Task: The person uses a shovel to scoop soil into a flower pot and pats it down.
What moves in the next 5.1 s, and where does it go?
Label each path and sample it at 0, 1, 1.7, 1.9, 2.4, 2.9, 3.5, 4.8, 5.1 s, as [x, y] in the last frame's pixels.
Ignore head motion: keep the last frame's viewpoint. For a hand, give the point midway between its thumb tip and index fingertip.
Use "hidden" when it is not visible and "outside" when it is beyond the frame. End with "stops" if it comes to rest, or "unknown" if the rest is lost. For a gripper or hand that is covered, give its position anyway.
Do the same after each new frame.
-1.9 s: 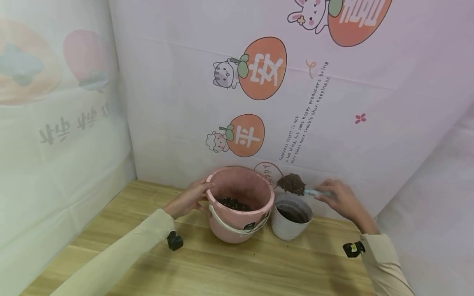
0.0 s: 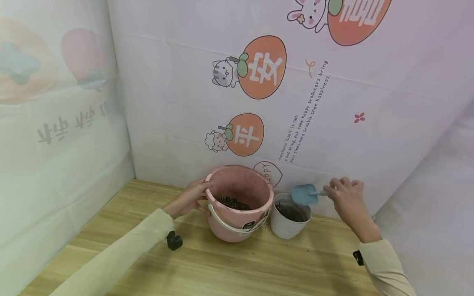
small light-blue shovel: [317, 194] [305, 180] [281, 171] [278, 173] [262, 178] [252, 191] [247, 198] [243, 201] [241, 200]
right hand: [331, 194] [321, 180] [296, 172] [292, 172] [277, 177] [260, 186] [254, 192] [253, 198] [249, 201]

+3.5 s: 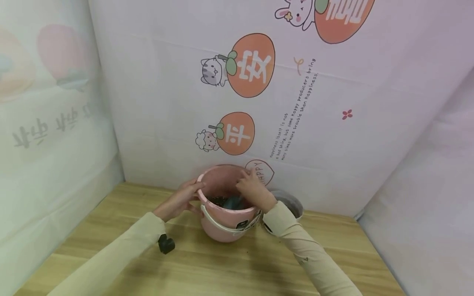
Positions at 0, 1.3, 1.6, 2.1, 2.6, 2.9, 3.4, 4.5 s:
right hand: [246, 190] [246, 197] [241, 200] [237, 202] [237, 205] [237, 201] [234, 199] [245, 191]

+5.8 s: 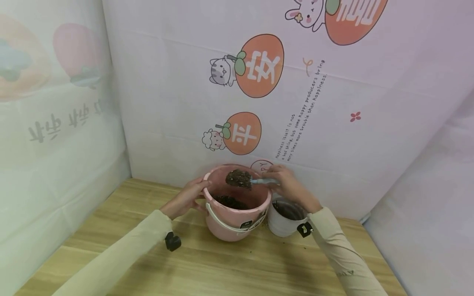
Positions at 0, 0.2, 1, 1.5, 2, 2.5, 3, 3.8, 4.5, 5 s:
small light-blue shovel: [253, 181] [255, 180] [273, 177] [283, 177] [293, 180] [301, 186] [306, 192] [314, 193] [310, 187] [300, 180]
right hand: [266, 183] [270, 182] [287, 179] [298, 180] [308, 182] [315, 189] [320, 194] [328, 190] [325, 186] [317, 182]

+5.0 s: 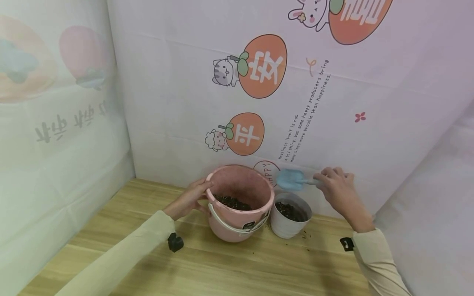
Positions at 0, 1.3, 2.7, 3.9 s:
small light-blue shovel: [304, 181] [256, 179] [247, 192] [243, 195]
right hand: [320, 183] [271, 176] [255, 186] [251, 189]

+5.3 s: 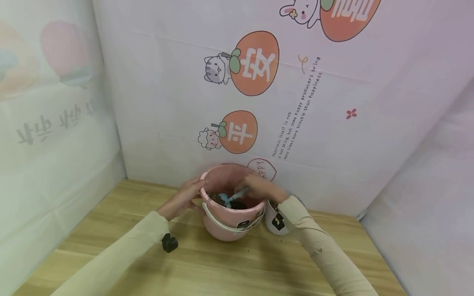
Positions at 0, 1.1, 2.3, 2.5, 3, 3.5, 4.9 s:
small light-blue shovel: [233, 197] [237, 190] [246, 180] [250, 180] [263, 175] [276, 173] [308, 191]
right hand: [243, 196] [250, 190] [262, 182] [266, 182] [279, 177] [291, 176] [324, 192]

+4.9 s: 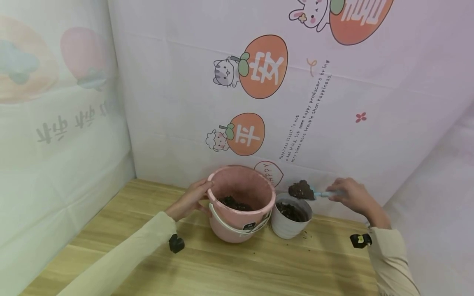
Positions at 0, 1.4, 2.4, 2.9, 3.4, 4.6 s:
small light-blue shovel: [315, 194] [319, 187] [282, 170] [268, 175] [256, 182] hidden
right hand: [332, 196] [335, 183] [301, 169] [283, 173] [267, 177] unknown

